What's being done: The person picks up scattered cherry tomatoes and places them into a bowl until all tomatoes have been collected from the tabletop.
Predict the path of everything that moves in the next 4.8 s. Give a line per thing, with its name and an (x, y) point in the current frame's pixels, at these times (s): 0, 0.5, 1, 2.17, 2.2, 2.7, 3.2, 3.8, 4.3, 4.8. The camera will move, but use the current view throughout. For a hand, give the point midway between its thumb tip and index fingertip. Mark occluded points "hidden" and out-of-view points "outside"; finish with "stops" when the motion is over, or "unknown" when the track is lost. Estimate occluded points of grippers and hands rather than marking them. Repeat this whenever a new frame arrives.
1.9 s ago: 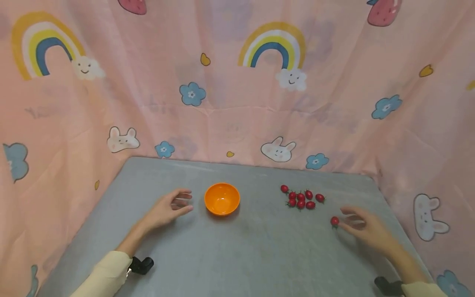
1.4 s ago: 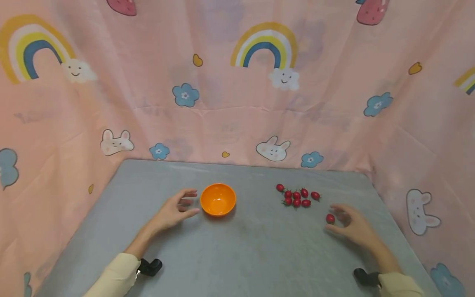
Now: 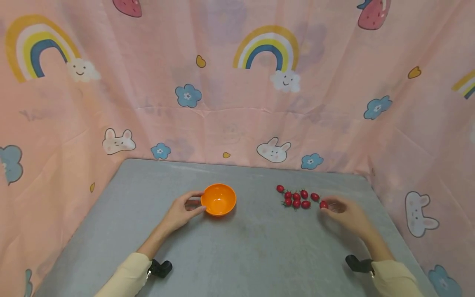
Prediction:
red cherry tomato: (324, 205) (302, 202) (283, 197) (248, 193) (248, 193) (237, 194) (225, 203) stops
right hand: (327, 205) (306, 202) (286, 197) (252, 193) (251, 193) (239, 196) (240, 195) (264, 195) (289, 198) (315, 198)

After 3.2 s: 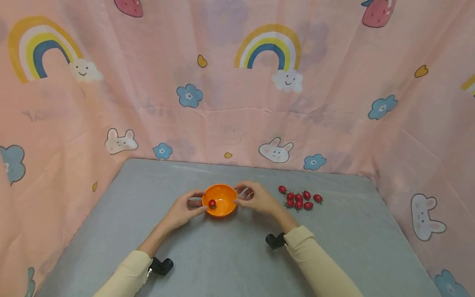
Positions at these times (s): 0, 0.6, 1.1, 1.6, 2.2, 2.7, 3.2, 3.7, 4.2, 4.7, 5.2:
red cherry tomato: (318, 199) (318, 199) (318, 199) (318, 199) (318, 199) (318, 199) (318, 199) (318, 197) (322, 193) (323, 195) (311, 190)
right hand: (241, 196) (266, 196) (291, 199) (317, 199) (328, 200) (325, 196) (323, 195) (323, 196) (327, 192) (327, 195) (316, 190)

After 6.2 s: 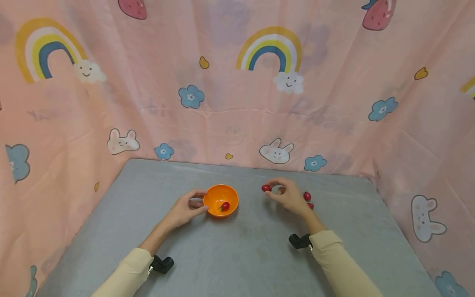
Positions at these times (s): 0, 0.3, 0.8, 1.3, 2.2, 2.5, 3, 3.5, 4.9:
red cherry tomato: (266, 188) (254, 190) (237, 193) (216, 204) stops
right hand: (272, 189) (260, 190) (243, 195) (244, 194) (286, 193) (296, 195) (312, 202) stops

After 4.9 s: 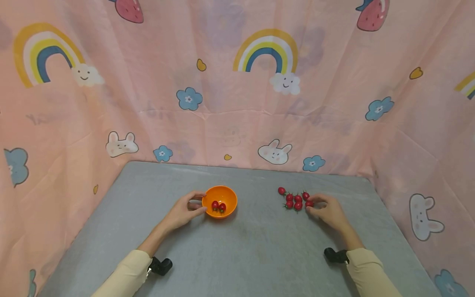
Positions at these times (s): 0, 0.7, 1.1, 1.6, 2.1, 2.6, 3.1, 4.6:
red cherry tomato: (310, 205) (308, 200) (301, 194) (284, 191) (265, 192) (252, 193) (242, 195) (224, 203)
right hand: (312, 203) (311, 199) (304, 193) (288, 190) (270, 192) (257, 193) (247, 195) (264, 199)

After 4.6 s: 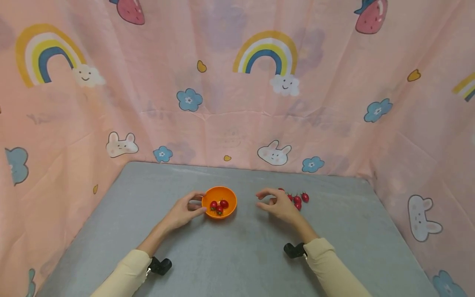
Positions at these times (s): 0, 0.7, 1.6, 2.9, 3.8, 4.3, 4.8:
red cherry tomato: (305, 197) (305, 197) (305, 197) (305, 197) (310, 195) (307, 198) (292, 194)
right hand: (263, 200) (289, 198) (312, 194) (309, 196) (313, 194) (311, 198) (296, 194)

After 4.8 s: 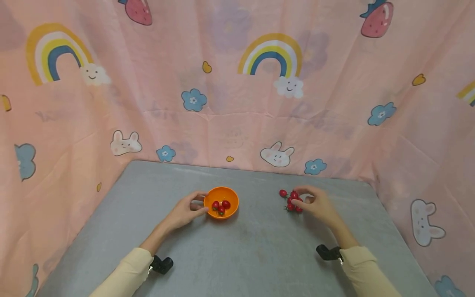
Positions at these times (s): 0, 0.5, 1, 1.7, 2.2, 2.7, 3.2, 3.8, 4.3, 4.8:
red cherry tomato: (295, 196) (274, 193) (257, 194) (242, 194) (234, 201) (227, 209) stops
right hand: (299, 195) (279, 193) (262, 195) (247, 195) (241, 199) (252, 198) (273, 197) (300, 198) (305, 207) (303, 208)

